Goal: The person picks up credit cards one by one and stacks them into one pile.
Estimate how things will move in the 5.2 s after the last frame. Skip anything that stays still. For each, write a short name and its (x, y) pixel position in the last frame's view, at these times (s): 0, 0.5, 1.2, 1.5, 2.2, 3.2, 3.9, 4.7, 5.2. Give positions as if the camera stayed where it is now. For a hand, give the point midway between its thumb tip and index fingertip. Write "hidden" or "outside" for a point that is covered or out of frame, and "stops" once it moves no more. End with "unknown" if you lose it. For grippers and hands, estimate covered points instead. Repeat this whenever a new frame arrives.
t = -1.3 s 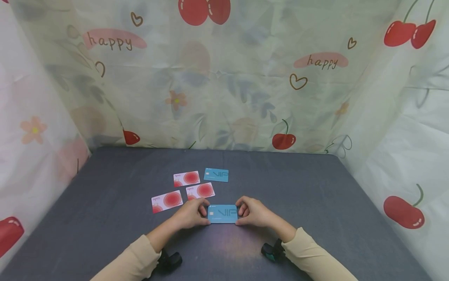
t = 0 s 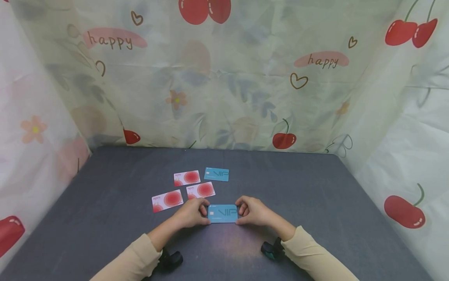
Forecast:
right hand: (236, 211) (236, 211) (236, 211) (236, 211) (236, 211) (234, 206) (229, 196) (222, 185) (217, 184)

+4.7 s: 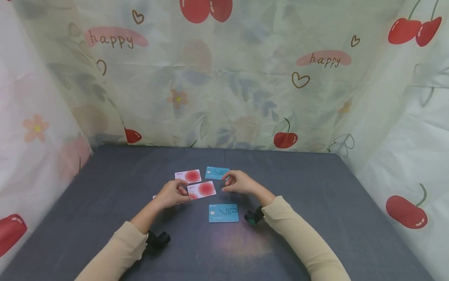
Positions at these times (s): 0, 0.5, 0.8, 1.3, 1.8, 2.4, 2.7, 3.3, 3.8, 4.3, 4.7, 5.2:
right hand: (223, 184) (218, 183) (215, 183) (214, 184) (213, 185) (213, 186) (213, 186) (213, 185) (215, 183) (216, 182) (218, 182) (221, 183)

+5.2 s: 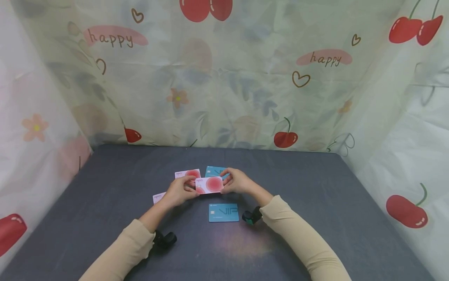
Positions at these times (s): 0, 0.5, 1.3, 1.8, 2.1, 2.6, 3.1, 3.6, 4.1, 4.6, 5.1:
pink card with red circles: (209, 185) (211, 186) (214, 189) (216, 191) (218, 191) (219, 193) (221, 195) (222, 197) (223, 199) (224, 201) (224, 203)
left hand: (198, 184) (200, 186) (203, 188) (205, 190) (206, 191) (207, 191) (209, 194) (210, 195) (211, 198) stops
right hand: (221, 183) (223, 184) (226, 186) (228, 188) (229, 189) (231, 190) (232, 192) (233, 194) (234, 196) (235, 198) (235, 200)

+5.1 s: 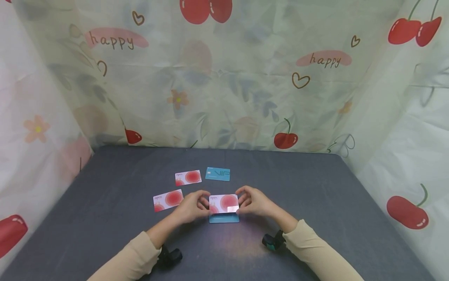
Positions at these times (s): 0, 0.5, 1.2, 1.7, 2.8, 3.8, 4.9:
pink card with red circles: (224, 204) (224, 204) (224, 207) (224, 210) (224, 213) stops
left hand: (212, 201) (212, 203) (213, 205) (213, 208) stops
right hand: (235, 201) (236, 201) (236, 205) (236, 207) (236, 210) stops

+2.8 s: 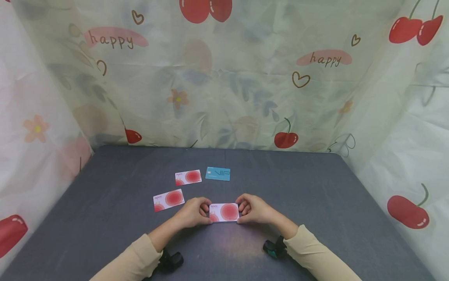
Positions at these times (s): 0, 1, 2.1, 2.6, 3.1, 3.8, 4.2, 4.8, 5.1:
right hand: (236, 210) (236, 210) (236, 210) (236, 211) (236, 211) (236, 205) (236, 200) (236, 191) (236, 186)

